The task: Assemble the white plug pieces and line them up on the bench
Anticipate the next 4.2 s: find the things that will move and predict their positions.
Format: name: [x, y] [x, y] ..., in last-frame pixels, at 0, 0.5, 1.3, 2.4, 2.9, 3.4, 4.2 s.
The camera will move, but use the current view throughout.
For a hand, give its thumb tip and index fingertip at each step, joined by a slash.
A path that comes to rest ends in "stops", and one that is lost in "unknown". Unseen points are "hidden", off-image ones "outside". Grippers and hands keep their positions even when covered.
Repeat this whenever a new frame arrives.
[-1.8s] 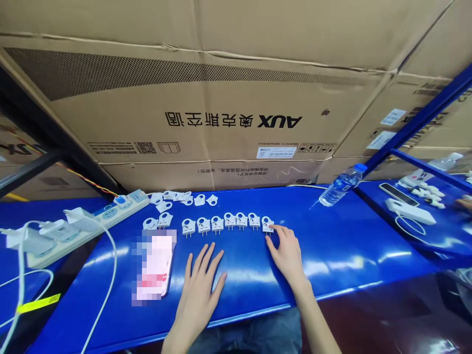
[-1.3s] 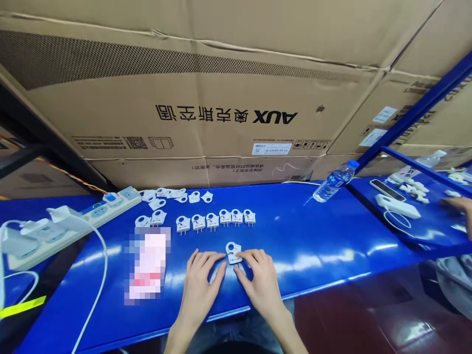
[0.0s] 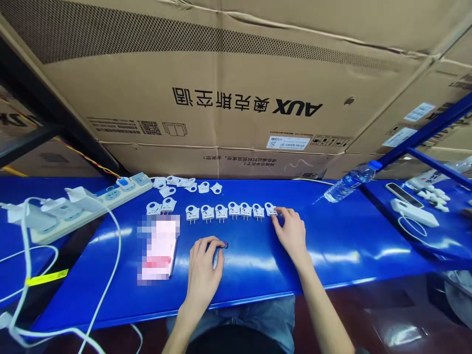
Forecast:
white plug piece: [258, 210] [260, 212] [233, 246] [263, 208] stops
white plug piece: [246, 209] [246, 209] [246, 209] [246, 209] [247, 214] [237, 244] [236, 247]
left hand: [219, 249]/[224, 247] [222, 246]/[224, 245] [227, 249]/[228, 249] [224, 248]/[224, 248] [223, 247]/[224, 247] [230, 249]/[229, 248] [229, 249]/[230, 248]
right hand: [275, 214]/[274, 210] [265, 220]/[262, 218] [242, 253]/[235, 248] [267, 213]/[264, 213] [250, 220]/[248, 216] [245, 254]/[241, 250] [241, 256]/[236, 253]

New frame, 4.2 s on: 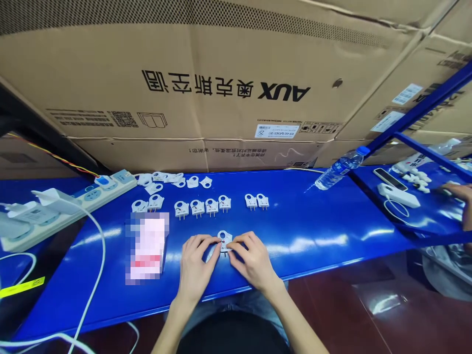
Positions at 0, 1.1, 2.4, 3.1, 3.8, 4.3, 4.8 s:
white plug piece: [225, 241] [240, 200] stops
white plug piece: [224, 202] [224, 202] [225, 239] [225, 238] [225, 200] stops
white plug piece: [212, 206] [212, 206] [212, 206] [212, 206] [212, 206] [215, 219] [217, 235]
left hand: [219, 243]/[220, 242] [210, 241]/[211, 239] [219, 243]/[219, 243] [215, 242]/[218, 243] [208, 240]/[211, 238] [207, 239]/[207, 235] [212, 240]/[212, 239]
right hand: [231, 249]/[226, 247] [246, 205]/[244, 204] [230, 249]/[227, 245] [231, 247]/[227, 242] [230, 205]/[226, 199] [223, 226]/[221, 222] [228, 243]/[223, 240]

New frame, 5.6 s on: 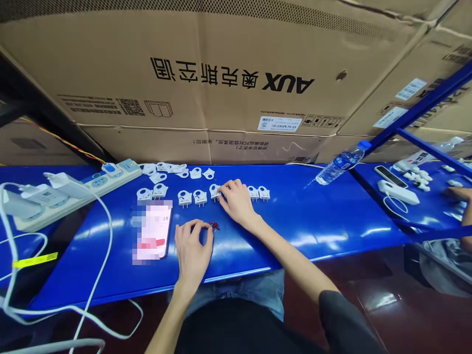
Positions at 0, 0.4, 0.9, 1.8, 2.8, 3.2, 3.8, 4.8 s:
white plug piece: [200, 197] [200, 197] [200, 197] [201, 197] [206, 218] [206, 197] hidden [206, 199]
white plug piece: [184, 198] [184, 198] [184, 198] [184, 198] [184, 198] [184, 198] [186, 199] [208, 220]
right hand: [219, 195]/[219, 192] [224, 197]/[223, 195] [212, 202]/[210, 195] [210, 205]/[208, 202] [217, 223]/[213, 220] [212, 202]/[211, 199] [193, 203]/[192, 198] [218, 223]/[213, 221]

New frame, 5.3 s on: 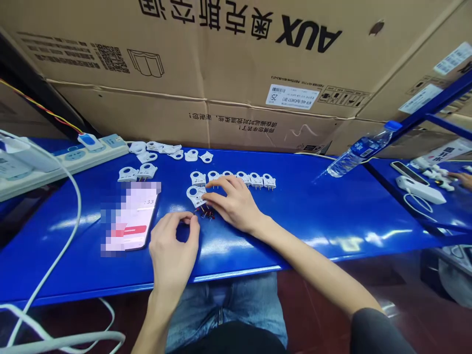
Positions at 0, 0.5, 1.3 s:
white plug piece: [196, 196] [182, 179] [183, 179]
left hand: [194, 216]/[195, 221] [196, 220]/[197, 221] [205, 218]/[206, 213]
right hand: [208, 200]/[204, 199] [188, 182]/[187, 180] [270, 230]/[270, 217]

